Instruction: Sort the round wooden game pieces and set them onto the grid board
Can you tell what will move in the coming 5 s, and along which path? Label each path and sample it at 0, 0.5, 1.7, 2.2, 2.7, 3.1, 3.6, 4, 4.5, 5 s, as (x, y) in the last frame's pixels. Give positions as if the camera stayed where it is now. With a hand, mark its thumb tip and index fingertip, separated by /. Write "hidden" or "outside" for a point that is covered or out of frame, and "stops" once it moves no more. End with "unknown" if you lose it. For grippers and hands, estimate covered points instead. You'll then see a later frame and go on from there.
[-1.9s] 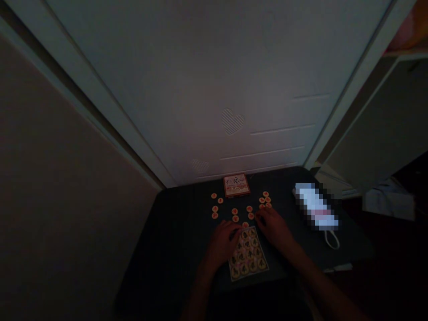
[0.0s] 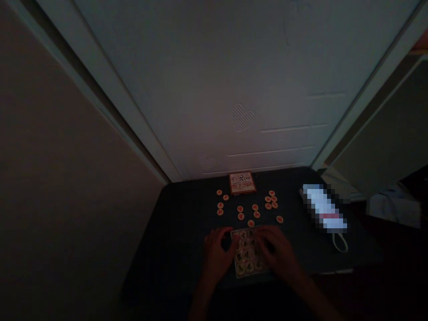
right hand: (259, 241)/(254, 237) (265, 237)/(261, 232) (265, 238)/(260, 233) (264, 238)/(260, 233) (264, 238)/(260, 233) (266, 237)/(262, 232) (275, 207)/(275, 206) (274, 207)/(274, 207) (276, 207)/(277, 206) (273, 211)/(273, 211)

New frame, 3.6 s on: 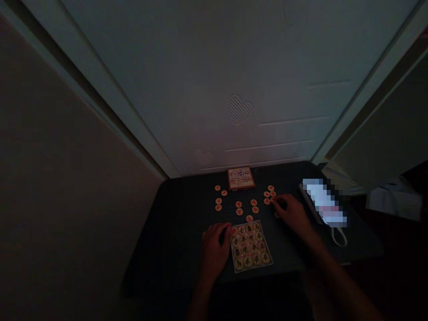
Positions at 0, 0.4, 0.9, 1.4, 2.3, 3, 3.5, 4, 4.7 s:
round wooden game piece: (274, 200) (273, 201) (272, 204) (271, 204) (244, 242) (249, 237) (236, 241) stops
left hand: (230, 230)/(232, 227) (233, 237)/(233, 229) (232, 236)/(234, 229) (232, 236)/(234, 228) (244, 244)/(243, 241) (228, 241)/(229, 238) (233, 246)/(233, 240) stops
right hand: (274, 202)/(273, 201) (273, 202)/(273, 202) (274, 203)/(275, 202) (271, 206)/(272, 206) (247, 253)/(241, 245) (251, 240)/(247, 238) (241, 241)/(236, 239) (238, 242)/(235, 240) (239, 246)/(235, 243)

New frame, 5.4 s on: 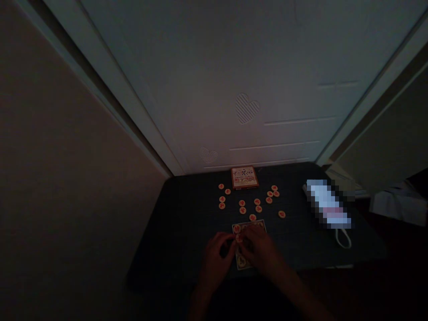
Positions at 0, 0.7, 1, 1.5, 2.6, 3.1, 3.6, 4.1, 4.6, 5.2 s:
round wooden game piece: (227, 192) (227, 192) (227, 192) (227, 192) (228, 190) (247, 209) (259, 229) stops
left hand: (235, 243)/(238, 238) (235, 242)/(237, 237) (235, 241)/(237, 237) (234, 239)/(236, 236) (229, 193)/(229, 190) (249, 214)/(253, 207) (263, 232)/(263, 229) (262, 223)/(261, 223) (266, 232)/(261, 227) (262, 227)/(270, 230)
right hand: (242, 245)/(238, 241) (257, 235)/(253, 232) (270, 232)/(267, 229) (268, 235)/(265, 233) (271, 234)/(267, 233) (272, 232)/(268, 232) (273, 232)/(269, 231) (267, 236)/(266, 227) (268, 237)/(263, 228) (265, 236)/(260, 226)

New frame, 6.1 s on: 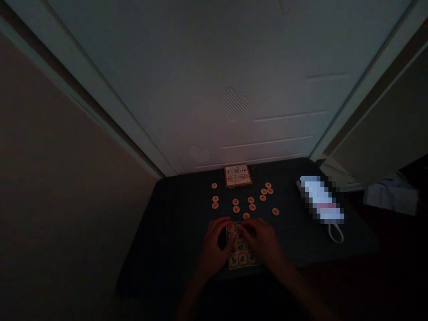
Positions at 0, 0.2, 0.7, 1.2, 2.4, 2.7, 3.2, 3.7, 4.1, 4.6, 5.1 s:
round wooden game piece: (270, 191) (270, 191) (270, 191) (270, 191) (270, 191) (270, 191) (270, 190) (269, 193) (269, 195) (245, 231) (240, 234)
left hand: (233, 235)/(233, 223) (233, 236)/(235, 226) (233, 237)/(235, 226) (233, 237)/(236, 226) (233, 236)/(234, 226) (233, 236)/(234, 226) (230, 233)/(232, 225) (228, 231)/(230, 223) (228, 231)/(230, 223) (233, 236)/(233, 231) (241, 238)/(241, 235)
right hand: (242, 228)/(240, 228) (241, 227)/(240, 228) (242, 231)/(239, 229) (244, 231)/(241, 228) (258, 226)/(255, 223) (259, 226)/(256, 223) (272, 197)/(270, 193) (268, 194)/(269, 193) (270, 197)/(270, 194) (246, 239)/(242, 229) (247, 247)/(239, 238)

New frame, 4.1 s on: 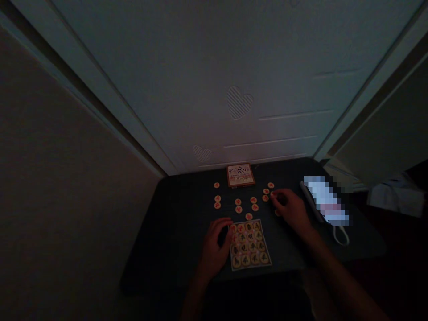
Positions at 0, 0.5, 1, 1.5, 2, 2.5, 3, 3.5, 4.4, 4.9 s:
round wooden game piece: (272, 195) (248, 232) (243, 235) (248, 236) (248, 235) (244, 233) (245, 233) (242, 232) (238, 248) (236, 250)
left hand: (230, 231)/(232, 223) (236, 237)/(236, 232) (245, 239)/(244, 235) (247, 238)/(247, 235) (245, 239)/(247, 232) (244, 235)/(244, 232) (245, 236)/(245, 232) (244, 236)/(244, 233) (233, 246)/(234, 247) (233, 247)/(234, 249)
right hand: (273, 198)/(273, 195) (249, 240)/(245, 229) (250, 248)/(242, 239) (250, 243)/(245, 236) (248, 238)/(244, 233) (248, 236)/(245, 233) (248, 234)/(245, 232) (247, 245)/(240, 236) (241, 254)/(239, 252) (238, 256)/(235, 253)

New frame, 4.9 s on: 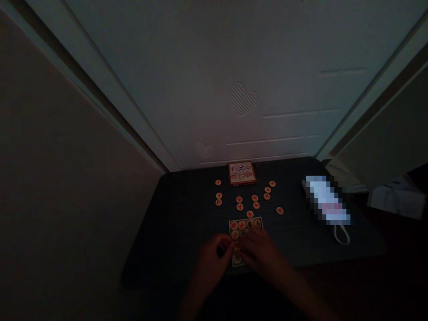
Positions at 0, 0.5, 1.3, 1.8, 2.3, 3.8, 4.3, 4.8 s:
round wooden game piece: (250, 214) (250, 214) (250, 214) (250, 214) (250, 214) (250, 213) (253, 206) (251, 225)
left hand: (234, 244)/(234, 245) (234, 244)/(234, 245) (228, 234)/(229, 235) (222, 216)/(223, 214) (219, 195)/(218, 186) (252, 213)/(253, 212) (255, 208)/(258, 207) (253, 229)/(252, 225)
right hand: (239, 253)/(236, 249) (239, 253)/(236, 250) (248, 246)/(246, 247) (271, 227)/(270, 226) (272, 225)/(270, 224) stops

